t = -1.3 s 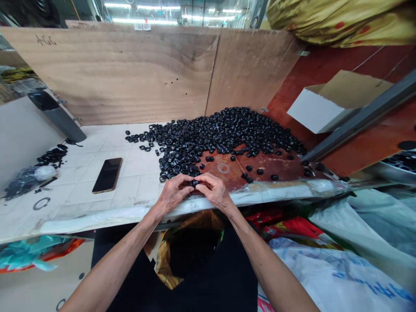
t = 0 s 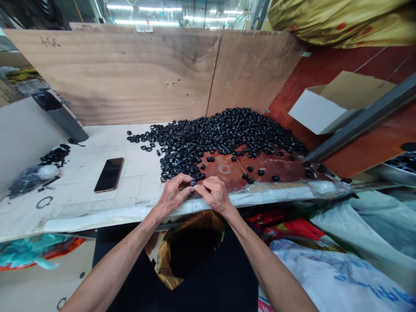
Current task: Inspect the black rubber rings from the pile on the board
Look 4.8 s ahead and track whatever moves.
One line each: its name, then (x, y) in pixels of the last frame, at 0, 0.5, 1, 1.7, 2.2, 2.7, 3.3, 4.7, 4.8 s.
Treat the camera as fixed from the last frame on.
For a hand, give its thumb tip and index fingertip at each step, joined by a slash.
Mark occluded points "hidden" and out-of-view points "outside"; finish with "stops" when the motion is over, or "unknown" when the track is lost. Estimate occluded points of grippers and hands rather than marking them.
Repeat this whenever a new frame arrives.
black rubber ring: (193, 184) (194, 195) hidden hidden hidden hidden hidden hidden hidden
left hand: (194, 188)/(192, 184) (194, 200)/(195, 196) (193, 185)/(197, 179) (198, 184)/(197, 177) (200, 183)/(196, 178) (202, 186)/(200, 180) (201, 186)/(202, 181) (203, 187)/(201, 183) (202, 190)/(202, 186)
right hand: (195, 186)/(200, 193) (198, 196)/(196, 196) (205, 181)/(201, 176) (205, 182)/(207, 181) (205, 182)/(206, 177) (204, 183)/(204, 181) (205, 183)/(202, 181) (205, 181)/(203, 186) (206, 184)/(203, 191)

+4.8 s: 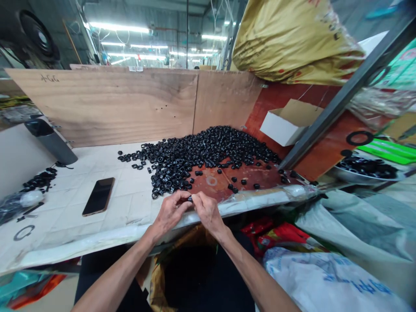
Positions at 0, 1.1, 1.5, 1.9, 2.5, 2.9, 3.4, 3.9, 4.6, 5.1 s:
black rubber ring: hidden hidden hidden (171, 196) (178, 198) (181, 197) (179, 197) (179, 197) (182, 196) (181, 221)
left hand: (192, 203)/(192, 200) (183, 258)/(190, 254) (159, 197)/(157, 190) (173, 199)/(174, 192) (177, 202)/(179, 196) (180, 201)/(180, 197) (180, 201)/(181, 198) (181, 202)/(180, 198) (182, 203)/(181, 199) (182, 225)/(184, 221)
right hand: (195, 197)/(193, 204) (187, 243)/(191, 255) (205, 200)/(201, 198) (190, 195)/(190, 194) (182, 200)/(181, 197) (182, 200)/(183, 196) (182, 196)/(182, 200) (183, 198)/(181, 199) (183, 198)/(183, 191) (187, 217)/(186, 227)

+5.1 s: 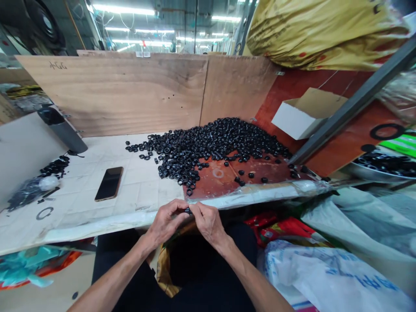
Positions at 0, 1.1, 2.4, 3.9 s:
black rubber ring: (188, 210) (190, 219) hidden hidden
left hand: (188, 214)/(190, 210) (191, 224)/(191, 218) (183, 202)/(178, 199) (184, 194)/(185, 191)
right hand: (193, 207)/(192, 216) (195, 222)/(194, 223) (246, 173)/(259, 168) (201, 196)/(201, 194)

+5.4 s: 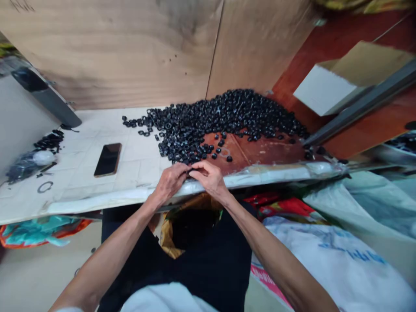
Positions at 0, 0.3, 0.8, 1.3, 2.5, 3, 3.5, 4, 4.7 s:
black rubber ring: (188, 172) (189, 168) (192, 166) (188, 167) (189, 184) (194, 204) (195, 210) (192, 213) (191, 221)
left hand: (186, 172)/(191, 170) (188, 171)/(189, 165) (188, 171)/(193, 163) (188, 171)/(188, 165) (192, 188)/(192, 183) (194, 208)/(194, 202) (196, 214)/(195, 207) (192, 219)/(193, 214) (188, 223)/(192, 219)
right hand: (191, 171)/(191, 168) (191, 170)/(194, 165) (191, 167)/(193, 163) (193, 169)/(188, 166) (195, 184)/(190, 183) (200, 205)/(196, 205) (201, 213)/(197, 210) (195, 215)/(192, 216) (193, 218)/(193, 223)

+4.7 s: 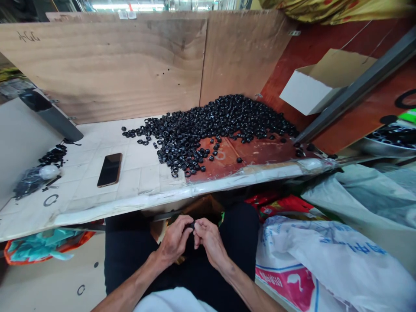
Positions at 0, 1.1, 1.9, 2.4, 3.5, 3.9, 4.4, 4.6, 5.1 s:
black rubber ring: hidden (187, 173) (189, 172) (190, 173) (190, 173) (190, 181) (191, 199) (192, 202) hidden
left hand: (190, 228)/(194, 223) (187, 176)/(189, 171) (191, 177)/(189, 172) (191, 177)/(190, 173) (190, 176)/(188, 172) (191, 184)/(192, 180) (193, 204)/(193, 200) (194, 207)/(194, 202) (182, 194)/(179, 189)
right hand: (194, 222)/(194, 227) (192, 174)/(192, 172) (193, 171)/(191, 174) (192, 175)/(193, 173) (193, 173)/(196, 183) (194, 178)/(195, 185) (196, 200)/(194, 204) (196, 204)/(194, 205) (204, 189)/(202, 186)

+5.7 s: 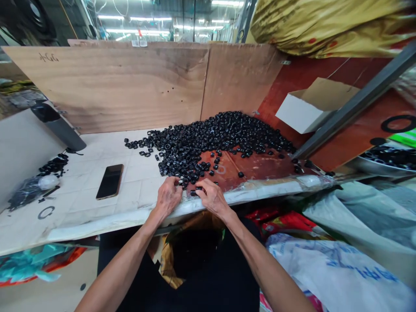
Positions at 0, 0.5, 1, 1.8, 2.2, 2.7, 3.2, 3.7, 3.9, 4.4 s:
black rubber ring: (194, 192) (195, 189) (194, 185) (194, 186) (194, 186) (193, 194) (194, 207) (197, 211) (197, 213) (196, 229)
left hand: (178, 187)/(180, 181) (195, 195)/(199, 189) (185, 188)/(188, 182) (193, 191)/(194, 184) (194, 191)/(194, 185) (194, 198)/(194, 194) (194, 210)/(193, 206) (196, 216)/(194, 211) (196, 219)/(195, 214) (194, 233)/(199, 229)
right hand: (198, 189)/(195, 187) (200, 187)/(200, 185) (197, 191)/(195, 184) (197, 190)/(195, 187) (196, 189)/(196, 187) (198, 191)/(197, 199) (200, 209)/(200, 216) (200, 213)/(200, 217) (199, 216)/(199, 219) (199, 221)/(200, 233)

